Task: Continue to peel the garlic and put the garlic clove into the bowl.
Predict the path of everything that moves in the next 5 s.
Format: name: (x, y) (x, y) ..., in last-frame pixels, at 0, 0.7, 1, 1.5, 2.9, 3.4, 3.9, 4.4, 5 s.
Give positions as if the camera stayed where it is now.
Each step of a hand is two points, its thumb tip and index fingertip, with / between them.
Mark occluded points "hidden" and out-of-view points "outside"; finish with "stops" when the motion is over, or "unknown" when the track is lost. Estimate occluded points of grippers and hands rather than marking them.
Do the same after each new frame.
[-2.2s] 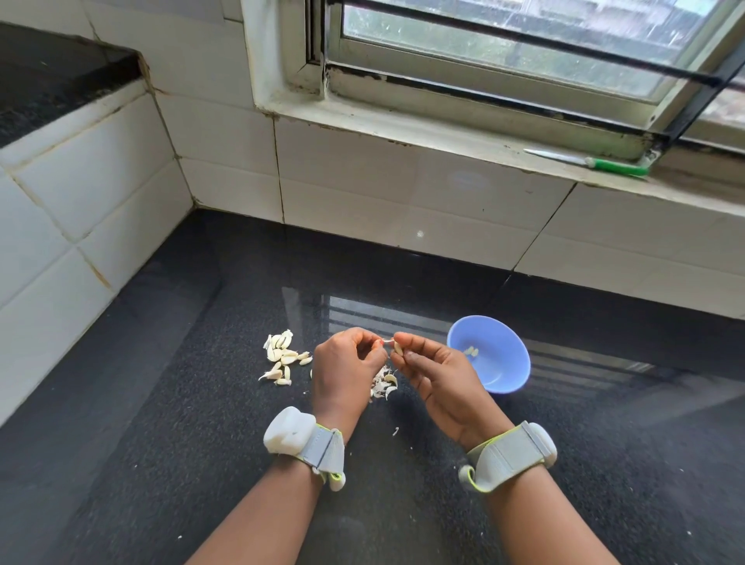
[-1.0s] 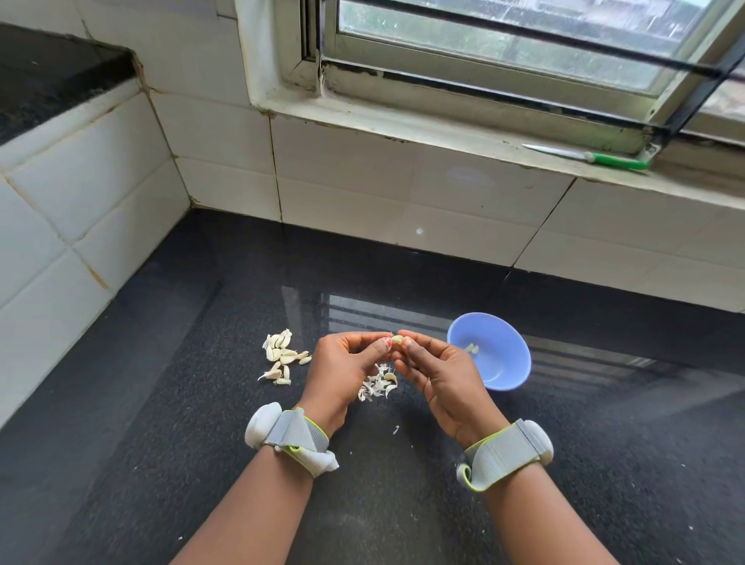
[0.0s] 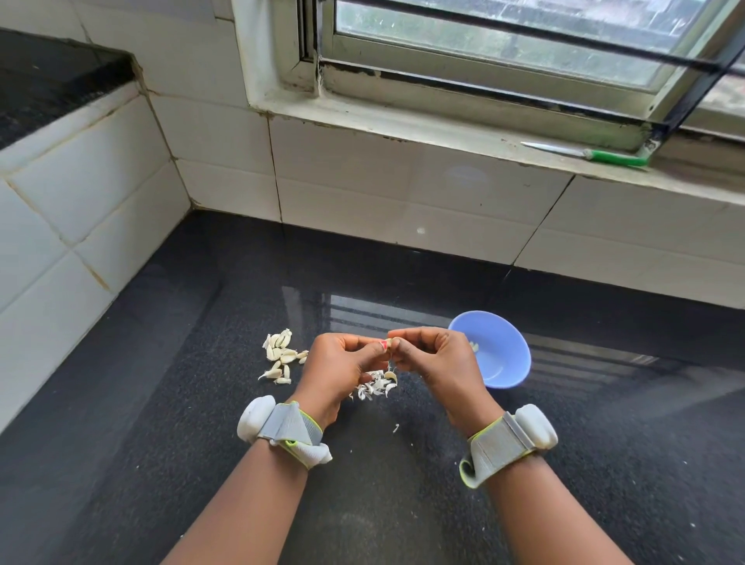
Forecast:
left hand: (385, 344)/(388, 346) (392, 340)/(391, 333) (392, 337)/(389, 336) (390, 340)/(389, 340) (390, 345)/(393, 340) (385, 340)/(387, 340) (360, 335)/(376, 333) (388, 342)/(390, 334) (395, 349)/(379, 351)

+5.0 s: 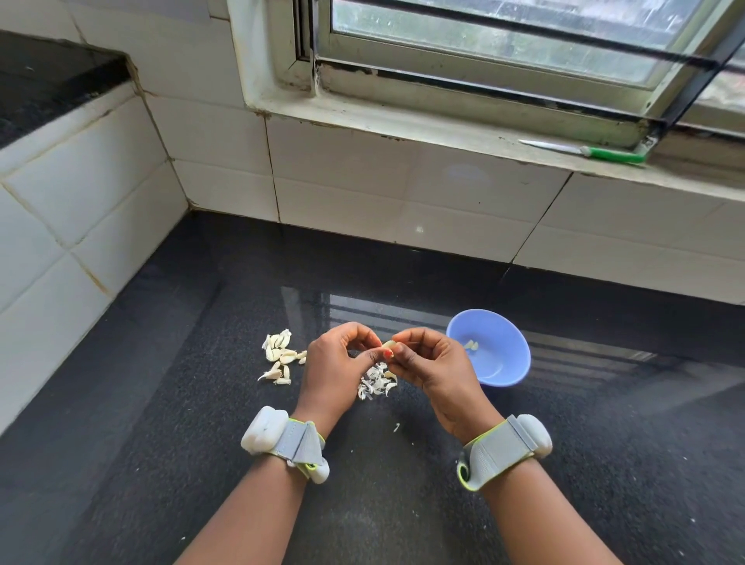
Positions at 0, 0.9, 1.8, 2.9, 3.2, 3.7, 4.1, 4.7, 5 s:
left hand: (395, 348)/(379, 351) (380, 340)/(383, 340) (382, 337)/(385, 336) (382, 337)/(386, 333) (382, 339)/(384, 335) (384, 338)/(383, 340) (391, 340)/(389, 341) (383, 335)/(382, 341) (382, 333)/(381, 339)
right hand: (393, 349)/(392, 342) (387, 346)/(389, 333) (390, 344)/(391, 330) (399, 336)/(395, 323) (397, 340)/(394, 326) (391, 342)/(389, 330) stops

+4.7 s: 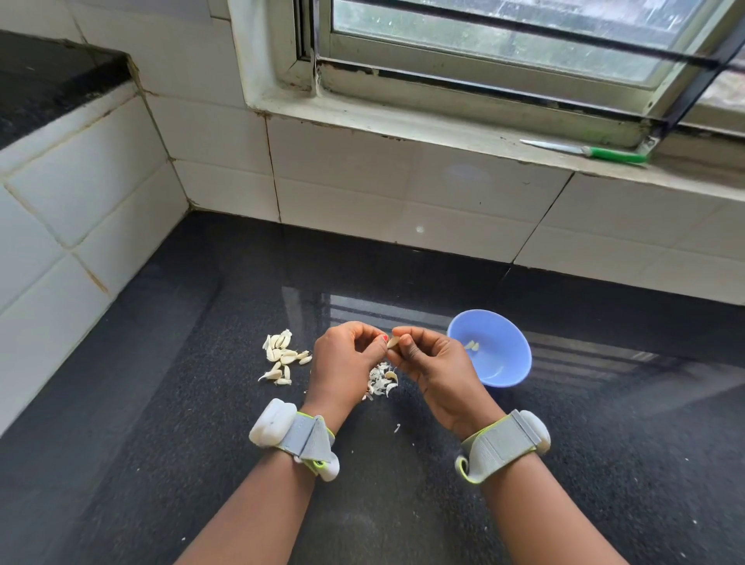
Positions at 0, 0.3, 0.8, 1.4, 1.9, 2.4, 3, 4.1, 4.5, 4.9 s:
garlic clove: (393, 341) (390, 340) (391, 341) (389, 342) (390, 344) (394, 335) (400, 331) (395, 335) (401, 331) (416, 329)
left hand: (384, 336)/(383, 341) (383, 334)/(382, 339) (392, 341)/(390, 343) (387, 339)/(386, 344) (390, 341)/(388, 347) (380, 334)/(385, 340) (393, 330)/(392, 329) (391, 333)/(390, 337) (386, 332)/(386, 336) (375, 336)/(369, 352)
right hand: (400, 339)/(391, 334) (397, 341)/(390, 331) (398, 343)/(394, 329) (391, 344)/(389, 329) (392, 348)/(390, 332) (400, 338)/(396, 326) (404, 336)/(402, 321) (399, 341)/(395, 327) (405, 336)/(399, 320) (423, 323)/(414, 316)

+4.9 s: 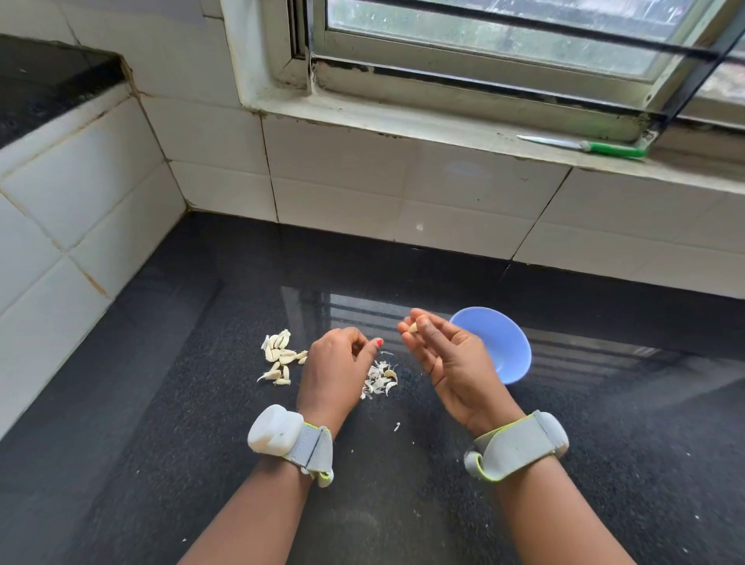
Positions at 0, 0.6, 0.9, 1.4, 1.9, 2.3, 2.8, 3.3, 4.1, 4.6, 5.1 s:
garlic clove: (414, 327) (458, 351) (476, 361) stops
garlic clove: (390, 374) (390, 374) (389, 367) (387, 355) (378, 354) (379, 358) (373, 356) (372, 356) (379, 354) stops
left hand: (374, 335)/(368, 352) (373, 360)/(364, 374) (377, 362)/(371, 366) (385, 358)/(383, 348) (370, 351)/(375, 350) (369, 356)/(376, 354) (368, 354)/(370, 352) (366, 345)/(370, 356) (372, 342)/(374, 361) (375, 350)/(385, 358) (376, 352)/(377, 351)
right hand: (421, 321)/(412, 314) (467, 333)/(464, 327) (391, 370)/(387, 367) (389, 362)/(397, 344) (376, 356)/(392, 340) (384, 359)/(388, 347) (372, 356)/(370, 359) (373, 355)/(373, 353) (382, 353)/(378, 359) (390, 351)/(385, 351) (386, 357)/(384, 354)

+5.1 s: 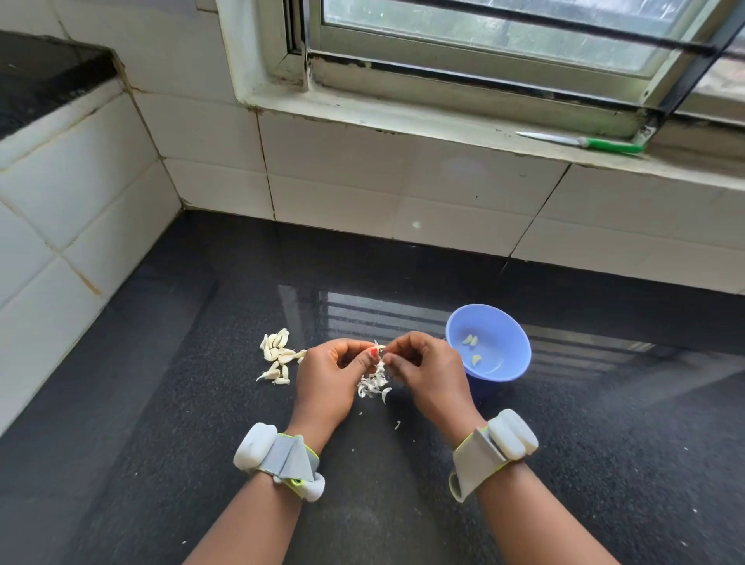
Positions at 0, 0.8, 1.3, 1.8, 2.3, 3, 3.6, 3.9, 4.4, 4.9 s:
right hand: (386, 355)/(384, 352) (382, 352)/(390, 337) (382, 354)/(377, 355) (379, 349)/(377, 347) (384, 352)/(379, 355) (386, 351)/(381, 356) (389, 363)/(386, 360) (382, 348)/(380, 352) (385, 342)/(377, 357) (385, 352)/(380, 345)

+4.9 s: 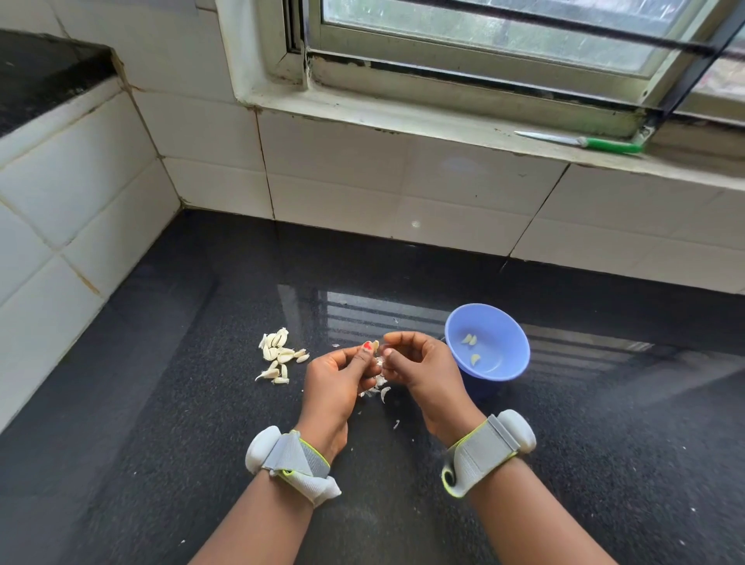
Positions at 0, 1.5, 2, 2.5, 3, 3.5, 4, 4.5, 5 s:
garlic clove: (375, 346) (375, 344) (371, 346) (382, 345) (382, 343) (368, 345) (373, 343) (455, 319) hidden
left hand: (371, 346)/(377, 352) (368, 343)/(381, 351) (364, 344)/(379, 354) (377, 346)/(382, 348) (381, 348)/(380, 328) (370, 350)/(372, 334) (367, 342)/(372, 346) (365, 348)/(373, 345) (370, 354)/(368, 353)
right hand: (384, 351)/(379, 345) (378, 346)/(378, 343) (385, 360)/(385, 355) (384, 347)/(384, 337) (383, 344)/(390, 336) (386, 354)/(386, 351) (387, 344)/(383, 332) (457, 323)/(460, 326) (459, 321)/(454, 319)

